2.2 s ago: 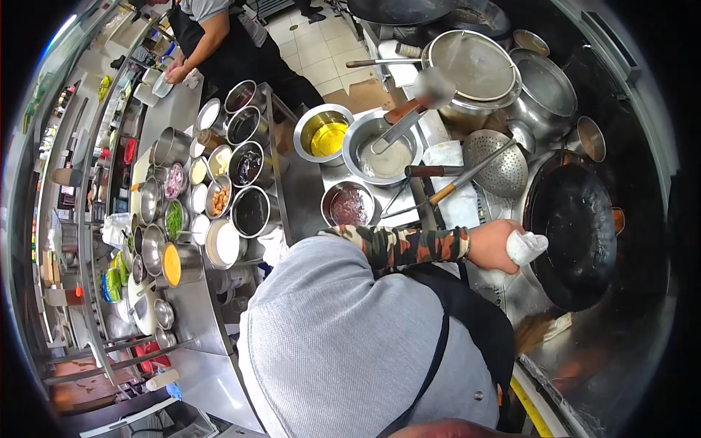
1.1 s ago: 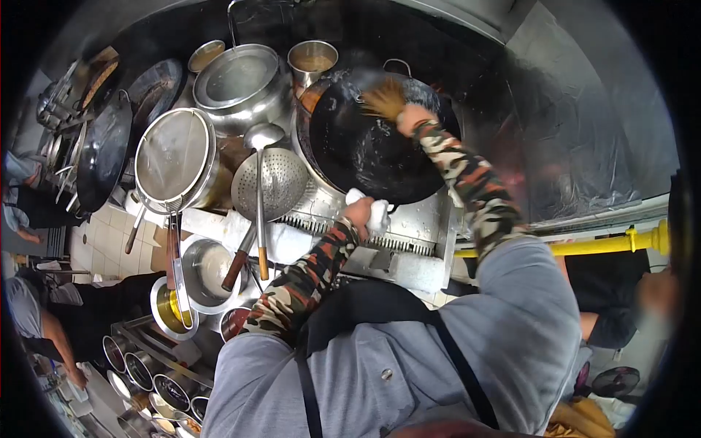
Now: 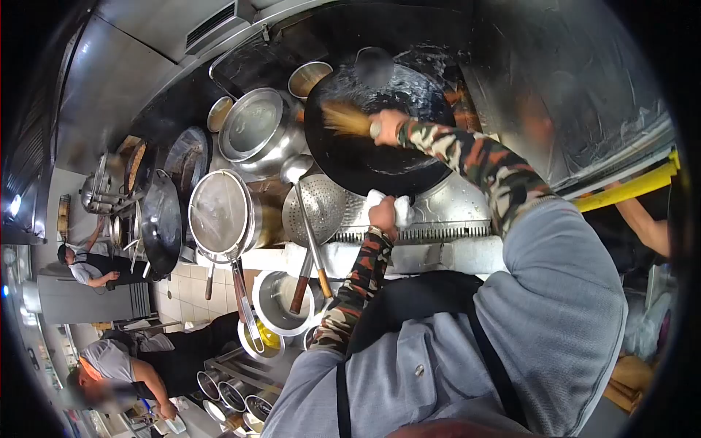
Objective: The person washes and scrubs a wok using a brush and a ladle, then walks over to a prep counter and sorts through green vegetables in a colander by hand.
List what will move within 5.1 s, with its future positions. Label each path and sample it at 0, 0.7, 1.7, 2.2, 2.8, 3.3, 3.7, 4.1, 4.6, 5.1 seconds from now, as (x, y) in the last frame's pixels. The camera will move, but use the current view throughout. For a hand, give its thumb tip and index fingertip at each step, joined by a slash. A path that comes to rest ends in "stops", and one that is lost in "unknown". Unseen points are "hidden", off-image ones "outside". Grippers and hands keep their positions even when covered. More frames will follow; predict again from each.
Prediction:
large black wok: (380, 129) (378, 145) (404, 150) (389, 154) (408, 186) (392, 226) stops
bamboo wok brush: (353, 122) (437, 192) (483, 143) (497, 188) (497, 218) hidden hidden hidden hidden hidden
folded white cloth: (392, 209) (365, 226) (343, 224) (346, 242) (400, 284) (363, 325) (338, 256) (342, 269) (342, 269) hidden
left hand: (394, 201)/(397, 204) (365, 219)/(368, 220) (353, 232)/(344, 225) (342, 231)/(345, 233) (396, 278)/(402, 278) (377, 321)/(374, 311) (347, 265)/(326, 259) (390, 354)/(380, 343) outside unknown
right hand: (383, 142)/(377, 127) (479, 205)/(456, 184) (489, 170)/(492, 157) (497, 234)/(512, 210) (430, 288)/(428, 276) (462, 298)/(467, 272) (492, 296)/(503, 279) (431, 270)/(431, 257) (409, 383)/(413, 380) (441, 416)/(438, 411)

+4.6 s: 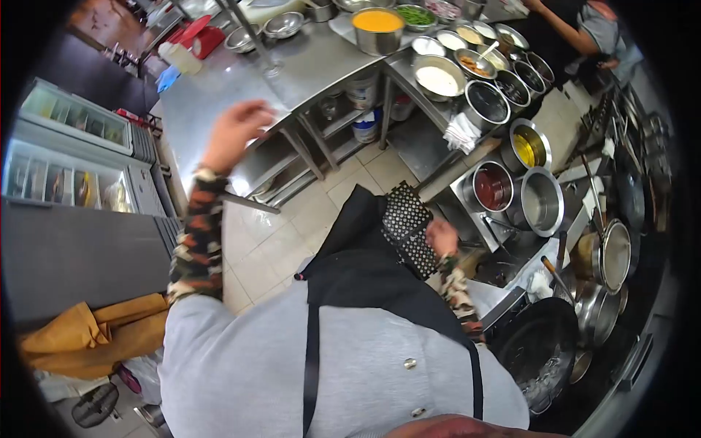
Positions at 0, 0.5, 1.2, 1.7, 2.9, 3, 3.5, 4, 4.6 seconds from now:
left hand: (266, 115)/(267, 105) (77, 314)/(68, 286) (102, 282)/(90, 258) (103, 278)/(85, 251) unknown
right hand: (430, 226)/(428, 230) (405, 240)/(409, 240) (345, 254)/(350, 253) (353, 249)/(357, 248) unknown

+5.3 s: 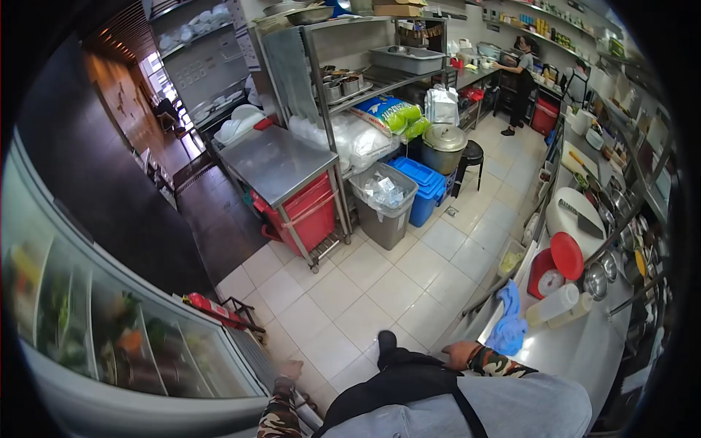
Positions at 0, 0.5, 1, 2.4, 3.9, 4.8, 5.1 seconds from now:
steel colander of green vegetables: (310, 14) (310, 14) (310, 14) (286, 109) (292, 146) stops
left hand: (301, 368)/(300, 364) (296, 352)/(292, 345) (314, 278)/(313, 283) (263, 126)/(257, 117) (297, 162)/(299, 153) (291, 156)/(294, 153) (301, 152)/(300, 152)
right hand: (442, 368)/(446, 354) (405, 275)/(412, 266) (378, 246)/(384, 239) (343, 205)/(356, 204) (346, 226)/(361, 226) (349, 234)/(362, 234) (347, 231)/(360, 232)

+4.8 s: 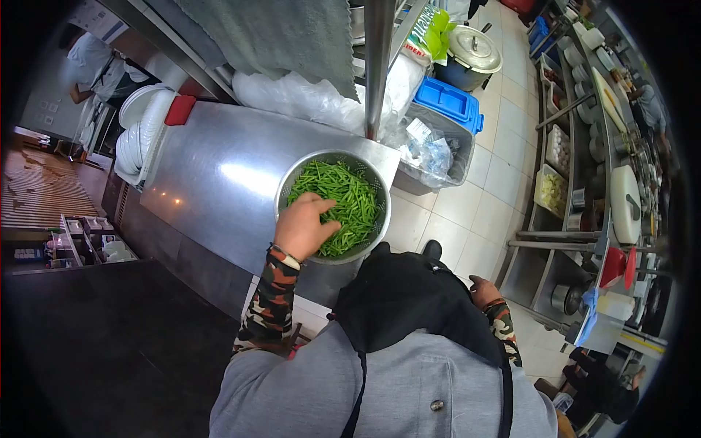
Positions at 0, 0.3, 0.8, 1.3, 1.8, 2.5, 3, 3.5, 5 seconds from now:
left hand: (334, 222)/(330, 204) (352, 203)/(347, 199) (354, 212)/(344, 204) (328, 205)/(329, 205) (330, 208)/(331, 208) (338, 209)/(341, 205) (331, 236)/(331, 233) (315, 221)/(308, 202) (335, 204)/(330, 199)
right hand: (464, 293)/(471, 278) (462, 291)/(470, 276) (461, 295)/(470, 281) (462, 297)/(470, 283) (466, 296)/(472, 283) (464, 271)/(470, 255) (467, 276)/(473, 259) (458, 276)/(464, 258) (407, 229)/(405, 220)

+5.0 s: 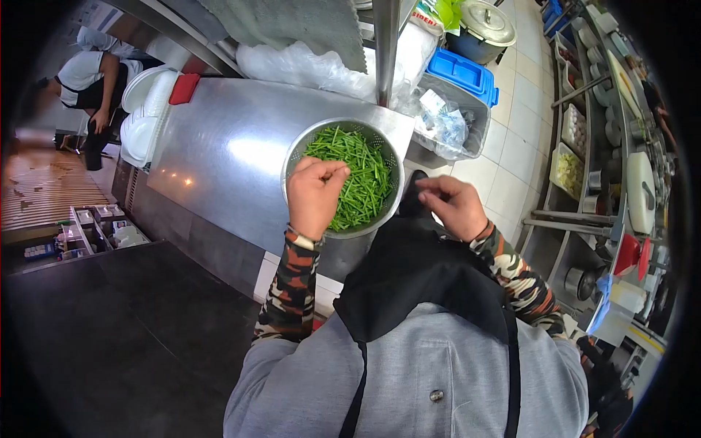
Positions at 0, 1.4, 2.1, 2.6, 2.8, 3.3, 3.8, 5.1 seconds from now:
steel colander of green vegetables: (343, 177) (343, 177) (343, 177) (359, 179) stops
left hand: (345, 173)/(340, 167) (347, 196)/(343, 188) (348, 157)/(335, 140) (344, 191)/(343, 174) (337, 187)/(332, 167) (335, 169)/(333, 164) (348, 178)/(342, 174) (353, 188)/(347, 179)
right hand: (423, 200)/(420, 190) (460, 112)/(464, 109) (403, 147)/(416, 158) (410, 168)/(416, 181) (410, 168)/(417, 183) (411, 171)/(418, 187) (411, 171)/(418, 186) (402, 158)/(406, 154)

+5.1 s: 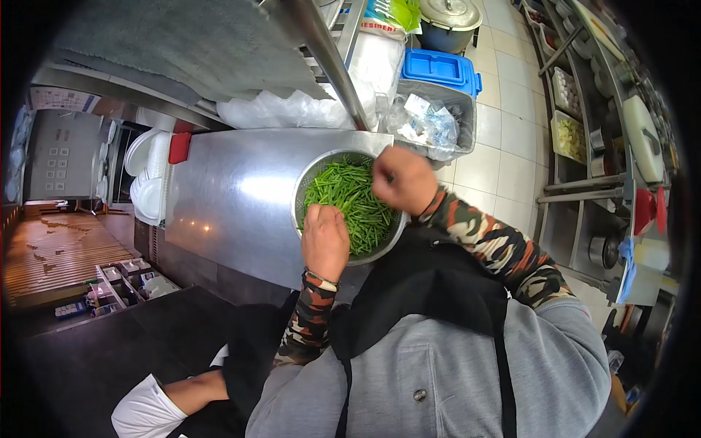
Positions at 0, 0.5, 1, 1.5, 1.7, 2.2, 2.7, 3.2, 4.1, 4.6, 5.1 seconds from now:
steel colander of green vegetables: (349, 206) (349, 206) (337, 207) (493, 184) (563, 228) (608, 309) (646, 277) (657, 260) (657, 260) (657, 260) hidden
left hand: (340, 218)/(334, 211) (317, 226)/(289, 209) (301, 227)/(305, 226) (446, 191)/(442, 203) (542, 225)/(529, 232) (612, 299)/(606, 299) (642, 282)/(639, 281) (650, 289)/(643, 296) unknown
right hand: (377, 181)/(380, 176) (431, 141)/(436, 139) (466, 227)/(473, 220) (527, 273)/(530, 268) (543, 319)/(542, 318) (555, 364)/(551, 365) (567, 373)/(562, 375) (577, 378)/(573, 380) (611, 362)/(608, 365) (652, 298)/(650, 299) (671, 232)/(669, 230)

